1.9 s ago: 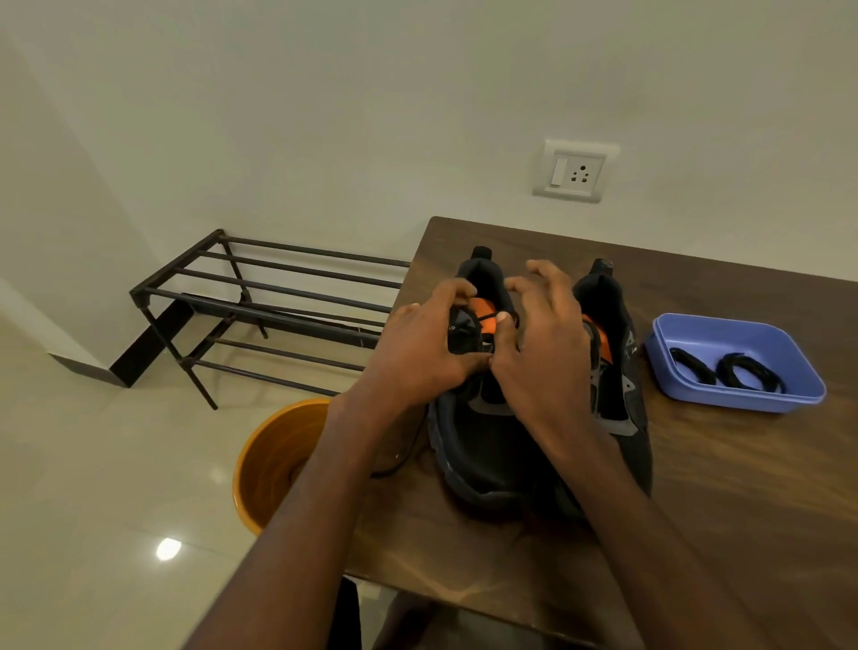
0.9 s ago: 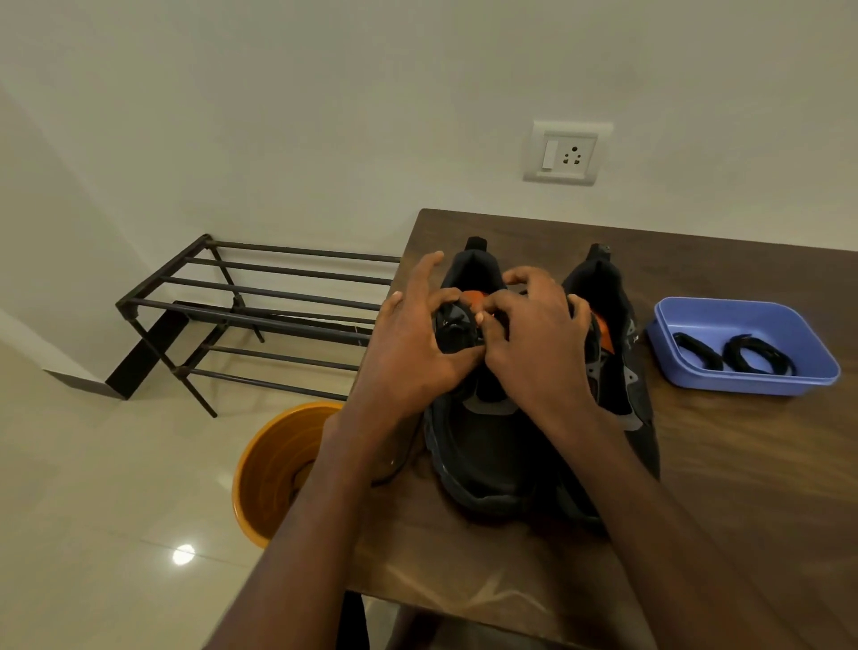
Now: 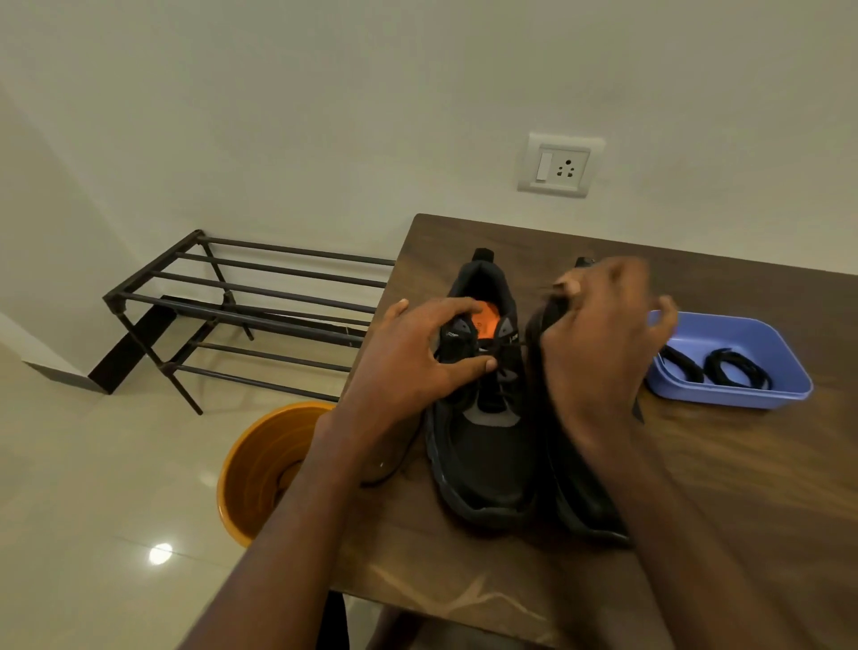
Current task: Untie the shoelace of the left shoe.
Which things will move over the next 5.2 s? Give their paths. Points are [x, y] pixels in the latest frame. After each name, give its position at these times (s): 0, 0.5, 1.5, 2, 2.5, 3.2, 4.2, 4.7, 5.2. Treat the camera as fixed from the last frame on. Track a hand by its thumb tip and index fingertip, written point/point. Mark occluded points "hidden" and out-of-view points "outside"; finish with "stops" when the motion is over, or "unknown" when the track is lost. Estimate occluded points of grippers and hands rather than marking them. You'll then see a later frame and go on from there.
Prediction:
left hand: [489, 359]/[475, 297] [491, 348]/[491, 337] [488, 341]/[494, 321] [478, 339]/[485, 322] [483, 339]/[484, 323] [468, 335]/[468, 332] [465, 331]/[466, 287] [486, 363]/[481, 313] [494, 366]/[479, 311]
right hand: [583, 293]/[566, 285] [519, 373]/[533, 427] [468, 402]/[508, 299] [466, 401]/[505, 298] [466, 401]/[507, 298] [466, 402]/[505, 298] [488, 346]/[487, 307] [499, 335]/[497, 329] [515, 339]/[510, 329]

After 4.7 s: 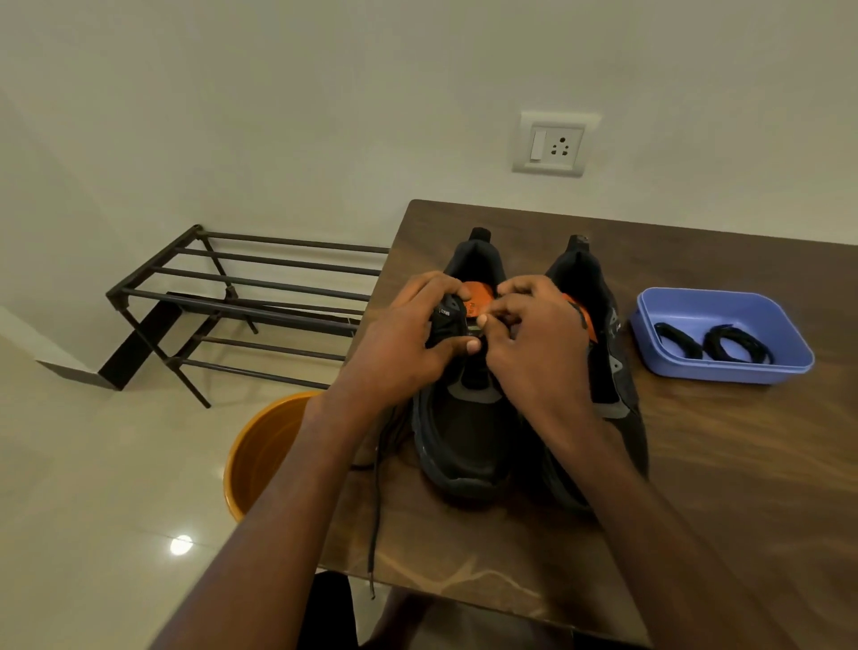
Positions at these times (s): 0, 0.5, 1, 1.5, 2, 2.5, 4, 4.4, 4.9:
black shoelace: [475, 331] [481, 325] [482, 320] [476, 326] [478, 324] [493, 312] [500, 325] [492, 327] [475, 329]
left hand: [477, 344]/[470, 294] [485, 347]/[468, 293] [485, 348]/[468, 292] [484, 347]/[470, 294] [486, 348]/[472, 293] [485, 345]/[467, 291] [473, 333]/[475, 326] [476, 327]/[471, 318] [475, 317]/[474, 308]
right hand: [489, 315]/[487, 310] [506, 319]/[500, 310] [515, 300]/[507, 297] [491, 320]/[479, 311] [488, 317]/[477, 302] [568, 294]/[589, 245] [551, 339]/[548, 356] [511, 361]/[550, 400] [465, 402]/[478, 291]

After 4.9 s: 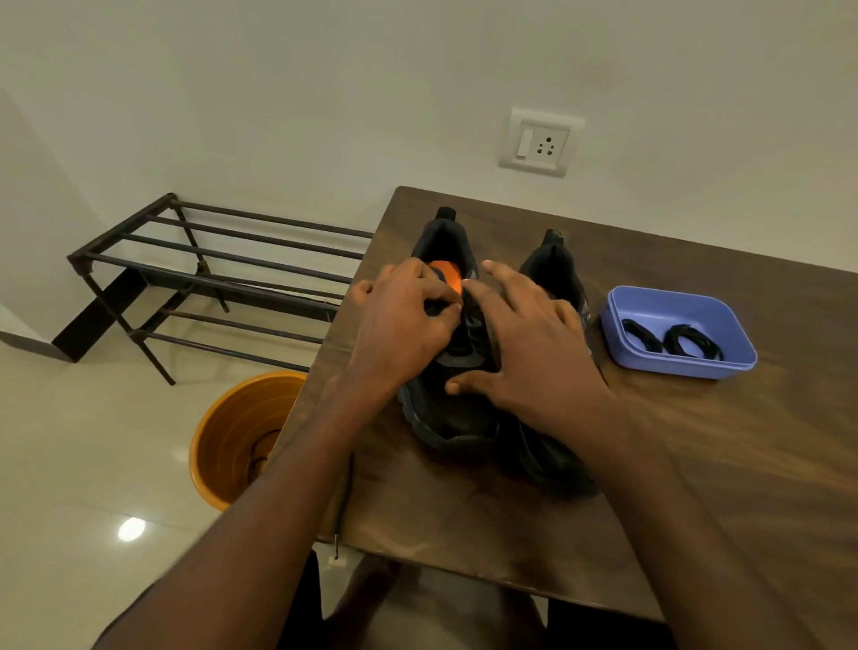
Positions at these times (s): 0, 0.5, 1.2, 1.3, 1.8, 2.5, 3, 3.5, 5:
black shoelace: [457, 311] [459, 307] [459, 306] [456, 295] [457, 310] [458, 307] [455, 300] [444, 290] [449, 312]
left hand: [458, 300]/[458, 291] [444, 286]/[448, 288] [443, 291]/[450, 293] [417, 247]/[431, 252] [453, 304]/[453, 296] [450, 306]/[445, 297] [428, 259]/[431, 260] [376, 240]/[392, 241] [441, 314]/[456, 258]
right hand: [445, 379]/[463, 273] [440, 381]/[470, 275] [436, 379]/[469, 272] [435, 381]/[469, 271] [431, 374]/[467, 270] [431, 374]/[467, 273] [432, 377]/[467, 272] [433, 378]/[466, 272] [450, 316]/[449, 293]

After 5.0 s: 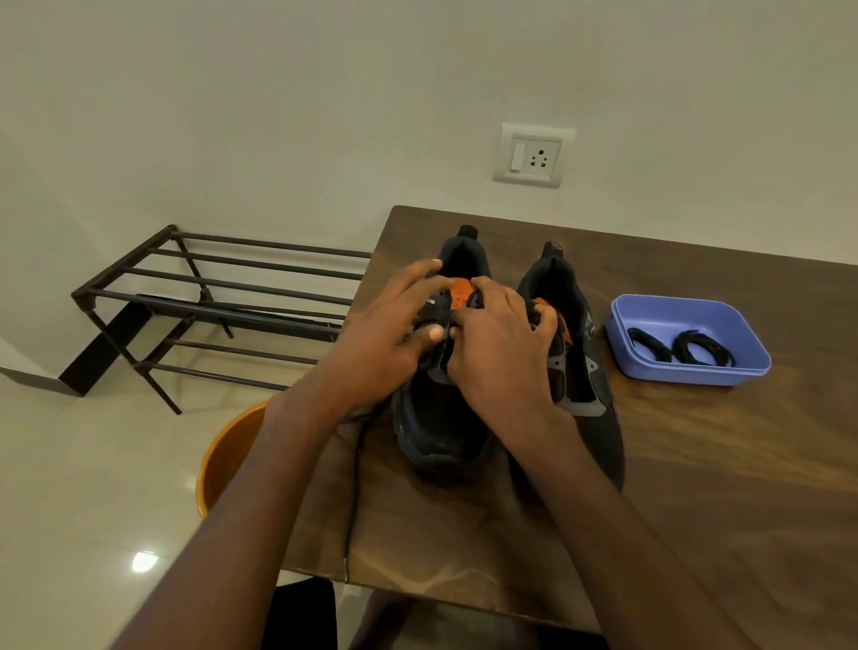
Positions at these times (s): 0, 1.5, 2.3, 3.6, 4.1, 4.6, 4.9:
black shoelace: [449, 332] [468, 317] [461, 324] [480, 325] [485, 340] [472, 340] [470, 336]
left hand: [441, 336]/[453, 278] [465, 380]/[459, 285] [464, 381]/[458, 282] [467, 377]/[467, 311] [475, 347]/[472, 329] [467, 338]/[466, 326] [467, 323]/[467, 327]
right hand: [450, 337]/[449, 313] [494, 318]/[487, 281] [463, 334]/[455, 310] [520, 296]/[510, 295] [536, 292]/[518, 330] [459, 398]/[469, 293] [456, 396]/[472, 292]

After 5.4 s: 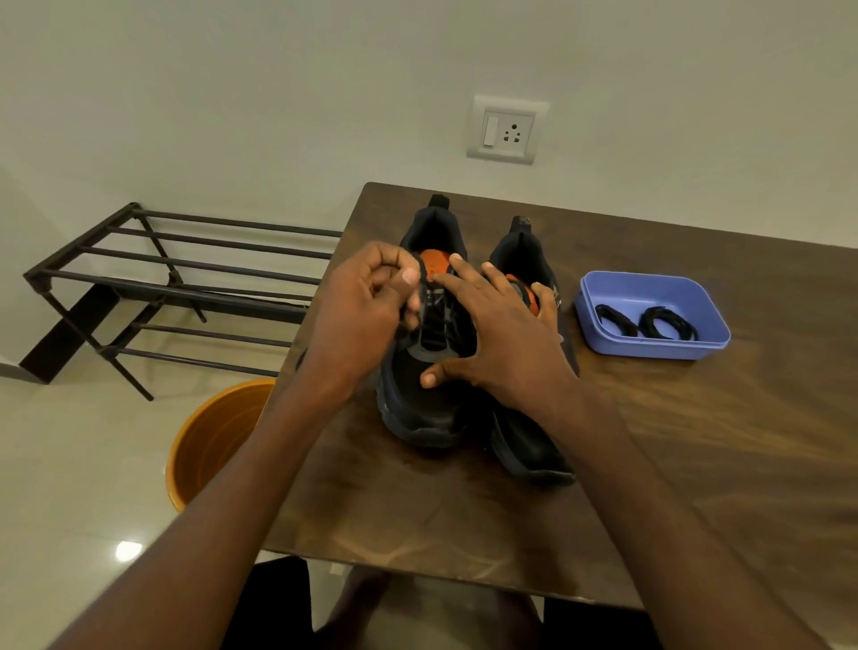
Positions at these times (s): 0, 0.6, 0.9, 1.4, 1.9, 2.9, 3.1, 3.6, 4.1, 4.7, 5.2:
left hand: [412, 272]/[416, 273] [401, 260]/[405, 263] [424, 312]/[425, 308] [430, 289]/[428, 285] [360, 255]/[374, 261] [431, 377]/[438, 272] [431, 376]/[434, 280] [434, 379]/[427, 260] stops
right hand: [421, 375]/[439, 266] [417, 372]/[438, 264] [415, 369]/[437, 263] [416, 370]/[436, 263] [415, 367]/[439, 263] [441, 316]/[433, 318] [462, 312]/[462, 296] [459, 294]/[448, 292] [425, 308]/[422, 292] [430, 314]/[422, 295] [467, 296]/[463, 247]

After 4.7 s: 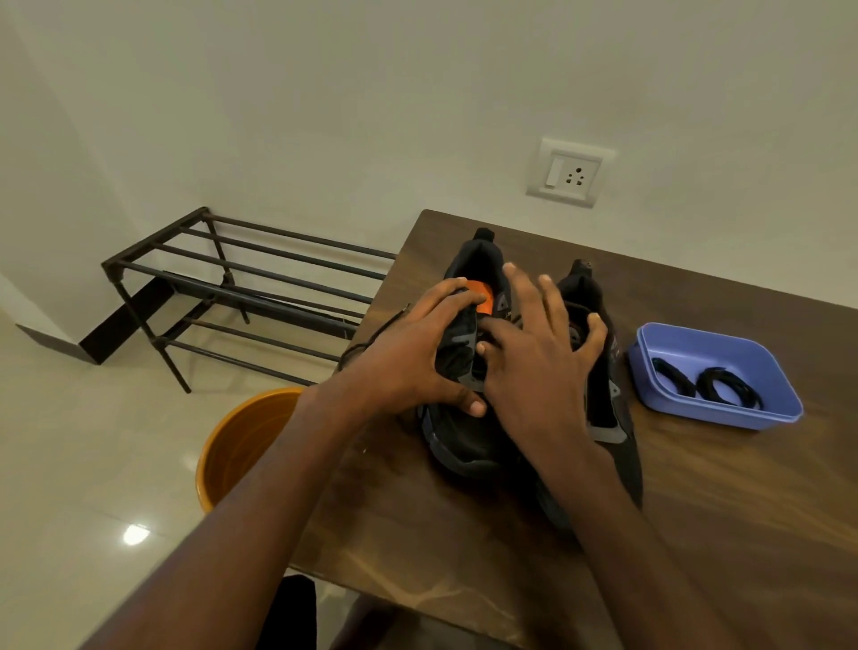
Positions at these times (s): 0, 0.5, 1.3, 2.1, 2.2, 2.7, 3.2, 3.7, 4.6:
black shoelace: [480, 340] [499, 330] [511, 331] [516, 330] [517, 333] [500, 359] [504, 361] [490, 354] [487, 338]
left hand: [480, 411]/[483, 291] [483, 410]/[485, 293] [481, 408]/[485, 293] [484, 404]/[489, 303] [484, 404]/[494, 318] [486, 396]/[478, 334] [489, 354]/[488, 353] [489, 356]/[492, 354] [472, 314]/[484, 318]
right hand: [484, 348]/[478, 328] [526, 335]/[527, 286] [577, 303]/[589, 274] [618, 309]/[609, 300] [624, 309]/[617, 300] [640, 288]/[625, 291] [506, 404]/[545, 451] [476, 406]/[491, 317] [463, 399]/[496, 310]

